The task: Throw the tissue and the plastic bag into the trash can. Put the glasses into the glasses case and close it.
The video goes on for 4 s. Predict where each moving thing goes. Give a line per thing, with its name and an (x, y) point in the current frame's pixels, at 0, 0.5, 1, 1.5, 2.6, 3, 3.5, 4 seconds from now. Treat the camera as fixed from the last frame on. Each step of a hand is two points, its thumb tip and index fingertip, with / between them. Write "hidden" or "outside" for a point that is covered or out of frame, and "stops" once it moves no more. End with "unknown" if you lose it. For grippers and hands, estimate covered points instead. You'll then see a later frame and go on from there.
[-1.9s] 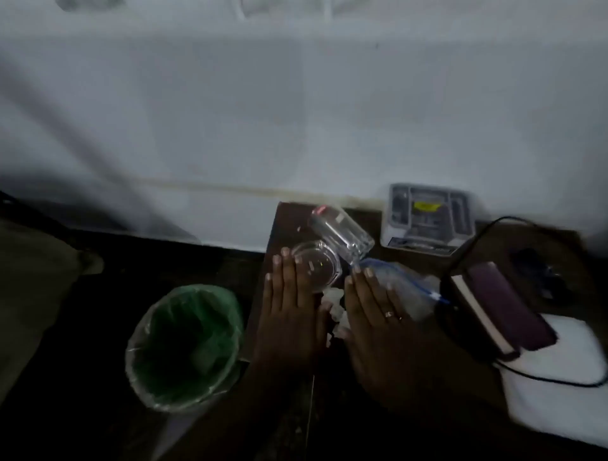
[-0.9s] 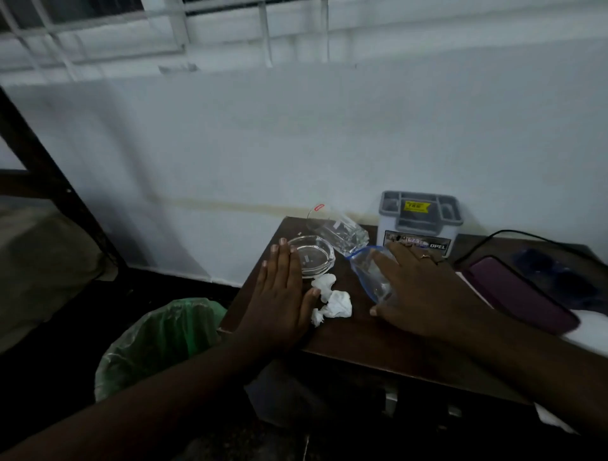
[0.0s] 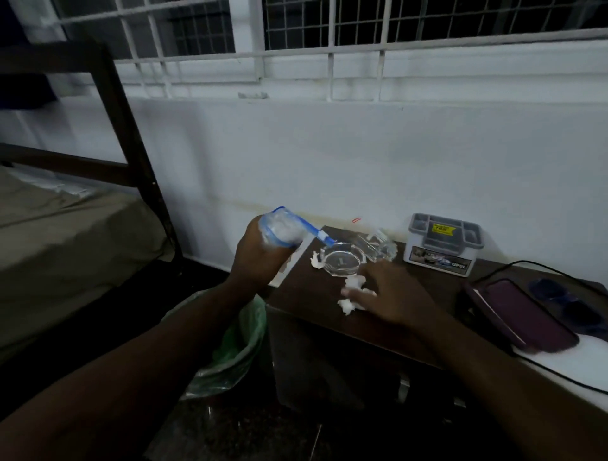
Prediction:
clear zip bag with blue seal: (286, 228) (277, 233) (229, 238) (213, 282) (224, 353) hidden hidden hidden
crumpled white tissue pieces: (352, 294) (350, 297) (324, 276) (299, 257) hidden hidden hidden hidden
maroon glasses case: (520, 317) (520, 317) (520, 317) (520, 317) (520, 317) (520, 317) (526, 310) (465, 293)
blue sunglasses: (567, 304) (567, 304) (567, 304) (567, 304) (567, 304) (559, 296) (549, 285) (539, 275)
left hand: (299, 241)/(289, 231) (291, 245)/(279, 242) (249, 249)/(243, 236) (227, 293)/(193, 270) (284, 286)/(278, 278) (395, 293)/(395, 288) (470, 277)/(469, 289) (436, 277)/(447, 286)
right hand: (344, 290)/(356, 280) (354, 293)/(346, 291) (314, 245)/(312, 248) (287, 256)/(291, 255) (368, 338)/(352, 310) (534, 291)/(532, 280) (576, 295)/(547, 280) (562, 274)/(564, 282)

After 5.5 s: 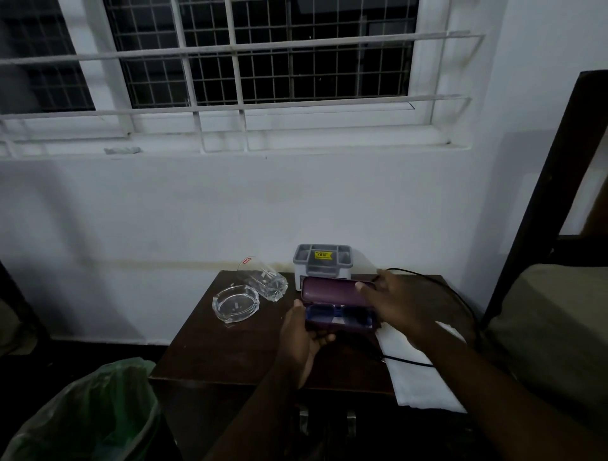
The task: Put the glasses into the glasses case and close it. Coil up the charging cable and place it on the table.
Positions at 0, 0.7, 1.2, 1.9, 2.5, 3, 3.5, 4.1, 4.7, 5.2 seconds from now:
maroon glasses case: (338, 304) (342, 317) (352, 309) (431, 280) (448, 293) stops
black charging cable: (423, 276) (423, 276) (423, 276) (423, 276) (386, 271) (415, 260) (392, 217) (321, 238) (377, 236) (292, 257)
left hand: (299, 303)/(319, 305) (311, 305)/(316, 309) (317, 298)/(328, 306) (314, 301)/(325, 306) (358, 335)/(351, 338) (345, 317)/(345, 307) (324, 235)/(335, 237) (182, 79)/(200, 78) (294, 245)/(288, 275) (231, 121)/(248, 143)
right hand: (359, 286)/(365, 276) (357, 316)/(361, 303) (358, 326)/(362, 299) (410, 293)/(446, 291) (475, 300)/(492, 308) (474, 266)/(470, 272) (478, 231)/(477, 230) (426, 257)/(415, 263) (453, 228)/(448, 231) (346, 325)/(335, 352)

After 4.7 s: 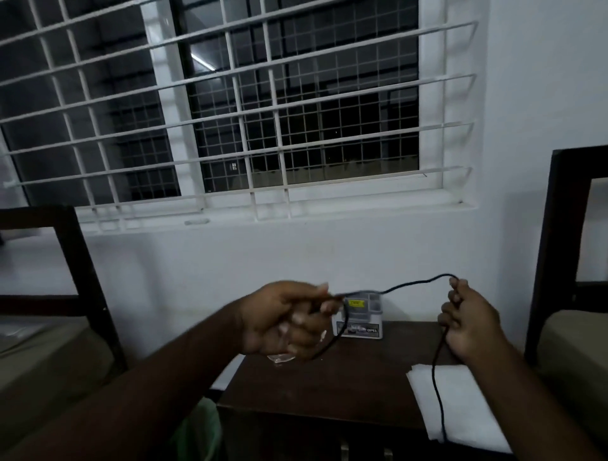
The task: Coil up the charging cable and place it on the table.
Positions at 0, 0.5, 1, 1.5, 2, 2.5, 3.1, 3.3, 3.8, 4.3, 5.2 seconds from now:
black charging cable: (399, 286) (318, 295) (353, 280) (353, 304) (330, 326) (371, 344) (368, 326) (368, 333) (375, 323) (365, 325) (369, 328)
left hand: (329, 294)/(326, 312) (287, 216)/(298, 228) (331, 251)/(337, 268) (340, 298)/(341, 324) (313, 260)/(322, 279) (358, 308)/(351, 336) (351, 298)/(344, 321) (363, 311)/(356, 331) (372, 302)/(365, 317) (355, 299)/(346, 323) (354, 290)/(363, 314)
right hand: (456, 279)/(450, 281) (363, 344)/(358, 363) (360, 303)/(352, 316) (365, 294)/(354, 310) (325, 345)/(317, 349) (360, 306)/(353, 305) (352, 333)/(343, 322) (352, 327)/(345, 328) (375, 319)/(359, 319) (353, 333)/(361, 335) (373, 311)/(361, 314)

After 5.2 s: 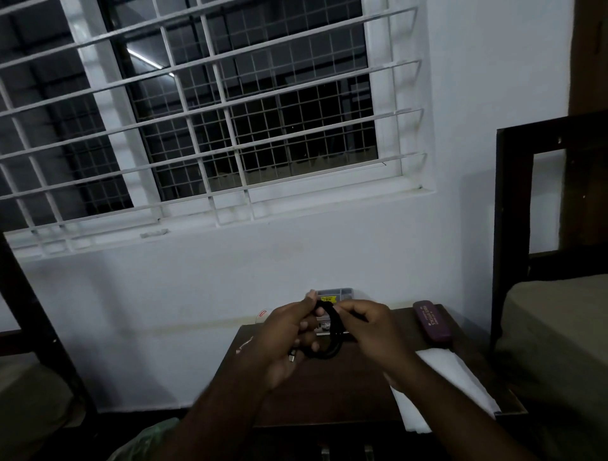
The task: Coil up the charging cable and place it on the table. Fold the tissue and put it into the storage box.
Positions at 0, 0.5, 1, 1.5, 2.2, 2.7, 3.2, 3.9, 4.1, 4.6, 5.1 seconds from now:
black charging cable: (326, 331) (327, 332) (327, 330) (374, 321) (394, 314) (389, 307) (387, 310) (389, 320) stops
grey compartment storage box: (331, 303) (331, 303) (331, 303) (331, 303) (331, 303) (331, 303) (327, 306) (333, 338) (332, 350) stops
left hand: (314, 290)/(325, 314) (321, 296)/(327, 319) (320, 299)/(316, 311) (359, 340)/(358, 324) (384, 339)/(379, 322) (397, 343)/(392, 323) (360, 308)/(347, 286) (326, 349)/(330, 345) (330, 362)/(331, 359) (420, 397)/(420, 381) (416, 392)/(420, 373)
right hand: (336, 309)/(324, 314) (332, 324)/(325, 320) (328, 336)/(321, 324) (382, 323)/(388, 316) (397, 330)/(396, 314) (391, 332)/(391, 321) (393, 334)/(402, 304) (389, 342)/(376, 323) (419, 337)/(406, 327) (443, 358)/(429, 348) (430, 352)/(417, 339)

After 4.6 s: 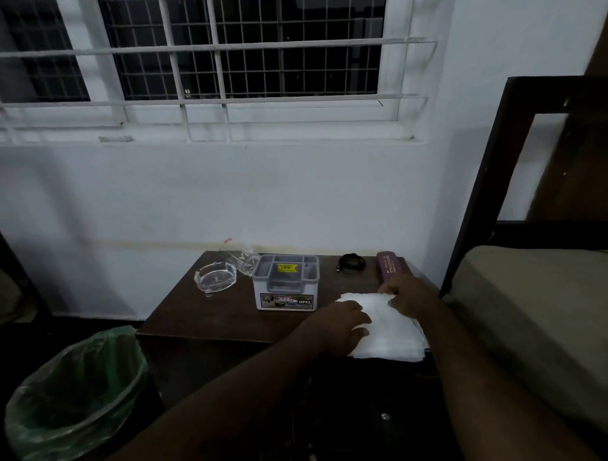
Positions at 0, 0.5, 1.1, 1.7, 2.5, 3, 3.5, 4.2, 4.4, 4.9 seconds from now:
white tissue sheet: (385, 328) (384, 323) (383, 320) (384, 332) (345, 262) (302, 219) (324, 239) (307, 238) (309, 252) (307, 257)
left hand: (363, 330)/(366, 317) (361, 326)/(368, 311) (364, 327)/(349, 287) (368, 332)/(354, 320) (349, 266)/(353, 263) (308, 229)/(303, 204) (273, 263)/(271, 263) (287, 276)/(285, 270) (290, 277)/(285, 271) (345, 287)/(342, 285)
right hand: (393, 302)/(382, 292) (383, 295)/(374, 284) (382, 307)/(381, 297) (387, 319)/(382, 315) (352, 261)/(354, 246) (303, 246)/(313, 206) (315, 251)/(330, 240) (298, 249)/(317, 243) (304, 237)/(316, 250) (381, 263)/(388, 265)

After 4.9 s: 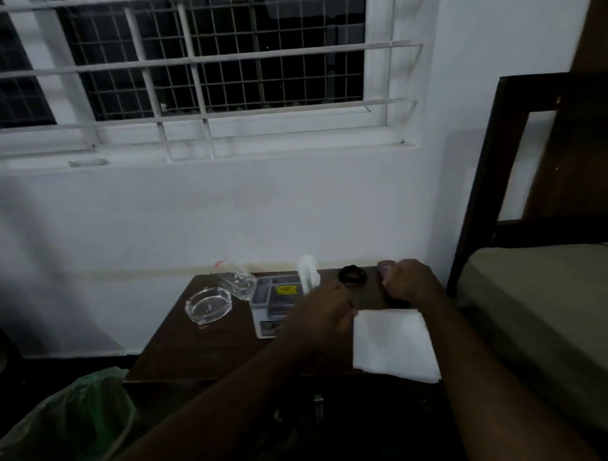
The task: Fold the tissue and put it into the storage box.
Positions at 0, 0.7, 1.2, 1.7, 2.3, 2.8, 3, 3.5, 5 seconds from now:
white tissue sheet: (394, 344) (394, 344) (405, 336) (405, 337) (405, 333) (405, 343) (406, 347) (407, 347) (341, 265)
left hand: (353, 309)/(350, 307) (368, 338)/(376, 331) (369, 341)/(376, 331) (371, 340)/(377, 333) (371, 341)/(374, 328) (370, 343)/(367, 315) (373, 348)/(365, 339) (372, 340)/(366, 327) (332, 255)/(333, 257)
right hand: (386, 277)/(393, 277) (403, 318)/(406, 311) (423, 311)/(413, 304) (401, 307)/(417, 315) (402, 314)/(407, 310) (417, 353)/(414, 345) (422, 358)/(417, 351) (402, 330)/(395, 321) (342, 279)/(336, 251)

